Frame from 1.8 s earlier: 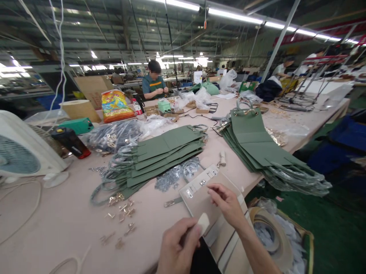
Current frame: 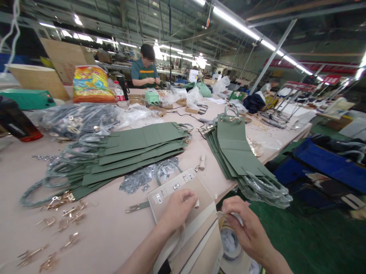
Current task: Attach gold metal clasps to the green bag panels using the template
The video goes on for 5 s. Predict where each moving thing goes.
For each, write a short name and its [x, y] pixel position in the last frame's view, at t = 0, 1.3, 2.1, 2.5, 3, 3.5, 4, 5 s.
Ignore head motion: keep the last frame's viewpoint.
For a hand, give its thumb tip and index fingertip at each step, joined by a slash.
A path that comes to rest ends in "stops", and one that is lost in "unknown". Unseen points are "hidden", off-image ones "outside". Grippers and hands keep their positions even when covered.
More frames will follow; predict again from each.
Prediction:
strip of beige tape: [169, 247] [181, 221] [177, 248] [178, 252] [176, 247] [172, 260] [180, 243] [176, 243]
left hand: [197, 198]/[199, 206] [186, 199]/[189, 189] [191, 201]/[188, 182] [192, 206]/[194, 190] [191, 203]/[193, 210] [199, 221]/[203, 224] [195, 215]/[201, 215] [185, 207]/[182, 190]
right hand: [227, 214]/[223, 216] [189, 180]/[188, 177] [197, 174]/[195, 173] [194, 204]/[192, 205] [195, 203]/[193, 207] [188, 183]/[187, 185] [175, 186]/[174, 190] [179, 172]/[177, 171]

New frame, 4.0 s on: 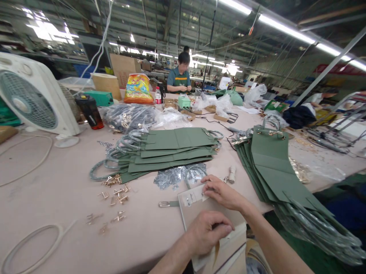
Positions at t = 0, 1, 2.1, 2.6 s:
strip of beige tape: [213, 255] [208, 253] [208, 261] [204, 270]
left hand: [232, 230]/[236, 232] [220, 218]/[214, 198] [219, 223]/[221, 234] [223, 232]/[224, 240]
right hand: [207, 193]/[206, 197] [213, 180]/[209, 178] [222, 223]/[220, 226] [224, 206]/[221, 208]

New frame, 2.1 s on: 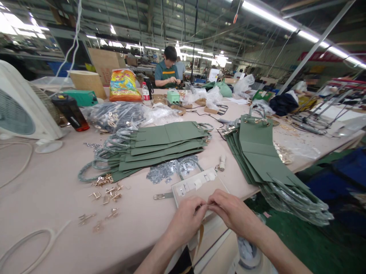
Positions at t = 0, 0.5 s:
strip of beige tape: [198, 240] [194, 248]
left hand: [208, 206]/[210, 215] [211, 213]/[213, 220]
right hand: [210, 206]/[209, 209] [210, 190]/[208, 192]

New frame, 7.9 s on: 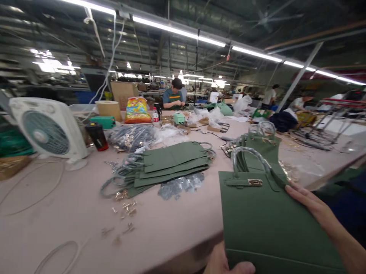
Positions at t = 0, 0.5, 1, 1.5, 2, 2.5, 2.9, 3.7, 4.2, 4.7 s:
green bag panel with beige lining: [269, 225] [227, 218] [212, 209] [210, 210] [207, 219] [185, 223] stops
gold metal clasp: [117, 240] [117, 240] [117, 240] [117, 240] [117, 240] [117, 240] [131, 238] [162, 235] [140, 261] hidden
small wrapped hand tool: hidden hidden [226, 176] [236, 174] [234, 177] stops
left hand: outside/[251, 236] [208, 218]/[201, 201] [192, 213]/[182, 197] [200, 217]/[191, 195] [209, 222]/[200, 204] [152, 237]/[154, 224] [116, 244]/[120, 234] [153, 239]/[154, 229] [134, 262]/[137, 250] outside/[91, 273]
right hand: [281, 189]/[278, 185] [244, 190]/[240, 188] [222, 182]/[221, 177] [234, 176]/[233, 173] unknown

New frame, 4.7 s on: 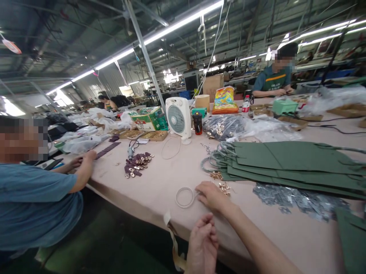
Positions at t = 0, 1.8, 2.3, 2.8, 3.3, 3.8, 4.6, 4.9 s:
gold metal clasp: hidden hidden hidden [328, 248] outside [364, 268] [311, 242] [303, 242]
left hand: [209, 224]/[209, 216] [196, 206]/[189, 184] unknown

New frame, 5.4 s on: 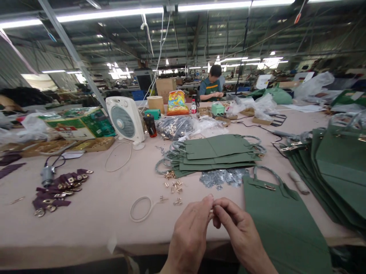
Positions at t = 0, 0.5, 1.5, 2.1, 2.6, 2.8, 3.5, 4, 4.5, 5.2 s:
gold metal clasp: [212, 211] [191, 208] [172, 207] [160, 215] [160, 220] [160, 220] [154, 222] [160, 238] [160, 236] [167, 231]
left hand: [209, 216]/[215, 198] [194, 214]/[191, 203] [174, 211]/[174, 200] [161, 221]/[165, 201] [162, 226]/[169, 207] [160, 227]/[167, 206] [155, 229]/[159, 213] [161, 243]/[166, 227] [163, 244]/[165, 224] [163, 240]/[167, 223]
right hand: [215, 208]/[209, 211] [197, 208]/[193, 207] [182, 218]/[176, 212] [172, 216]/[162, 216] [172, 220]/[162, 220] [170, 217]/[160, 217] [164, 225]/[157, 225] [178, 240]/[164, 244] [170, 228]/[164, 233] [176, 213]/[163, 217]

